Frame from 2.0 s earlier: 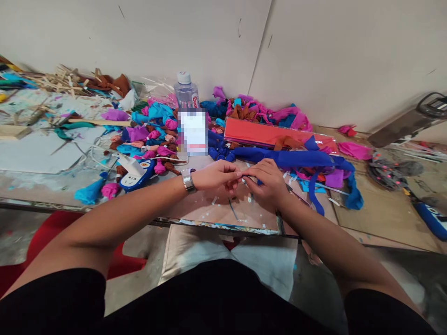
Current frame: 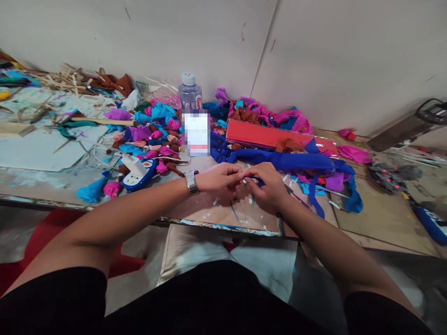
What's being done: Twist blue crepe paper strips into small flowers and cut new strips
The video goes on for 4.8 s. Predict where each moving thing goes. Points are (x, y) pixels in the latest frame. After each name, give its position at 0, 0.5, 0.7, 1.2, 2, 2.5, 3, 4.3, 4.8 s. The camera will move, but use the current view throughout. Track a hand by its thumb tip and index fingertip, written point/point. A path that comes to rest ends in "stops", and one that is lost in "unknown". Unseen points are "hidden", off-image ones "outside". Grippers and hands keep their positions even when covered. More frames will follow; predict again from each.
left hand: (250, 176)/(240, 185) (246, 178)/(240, 181) (246, 176)/(241, 184) (245, 179)/(239, 183) (242, 181)/(235, 182) (240, 177)/(238, 177) (243, 176)/(241, 176) (243, 175)/(245, 176) (241, 174)/(240, 175)

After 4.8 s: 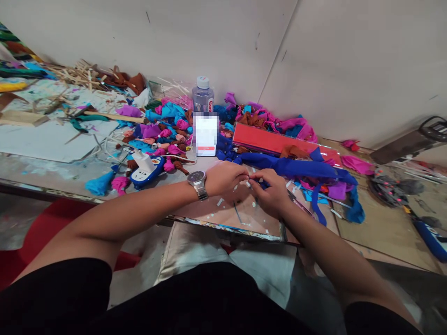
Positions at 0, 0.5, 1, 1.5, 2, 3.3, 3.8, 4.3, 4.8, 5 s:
left hand: (247, 177)/(245, 178) (246, 179)/(246, 180) (250, 182)/(244, 182) (250, 180)/(247, 180) (250, 179)/(250, 179) (251, 179)/(251, 180) (252, 181)/(253, 181) (253, 179)/(251, 183) (254, 184)/(254, 183) (254, 181)/(253, 179)

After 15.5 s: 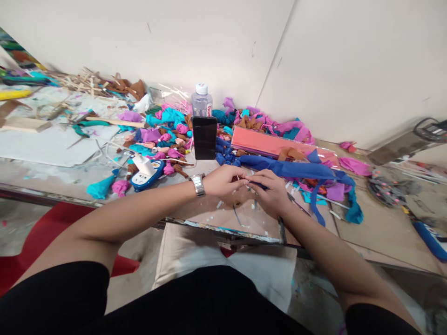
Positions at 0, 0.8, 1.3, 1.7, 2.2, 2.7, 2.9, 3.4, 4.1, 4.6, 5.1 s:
left hand: (249, 182)/(247, 187) (253, 182)/(250, 184) (251, 181)/(249, 183) (250, 180)/(247, 183) (249, 181)/(246, 183) (250, 183)/(244, 186) (251, 180)/(245, 183) (216, 162)/(193, 164) (215, 157)/(189, 158) (246, 177)/(228, 182) (256, 185)/(246, 185)

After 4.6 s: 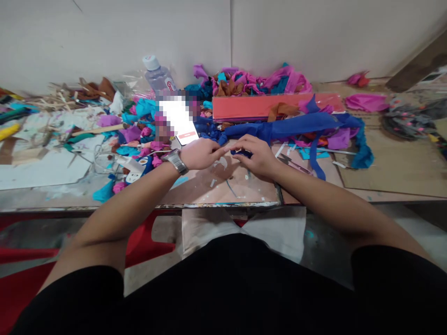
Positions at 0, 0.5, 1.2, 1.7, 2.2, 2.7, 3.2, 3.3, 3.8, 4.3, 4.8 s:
left hand: (230, 149)/(216, 159) (240, 155)/(233, 158) (238, 146)/(228, 156) (237, 147)/(230, 157) (237, 151)/(231, 157) (238, 149)/(233, 158) (237, 153)/(232, 160) (237, 152)/(233, 158) (235, 149)/(230, 157) (236, 156)/(231, 160) (235, 154)/(232, 160)

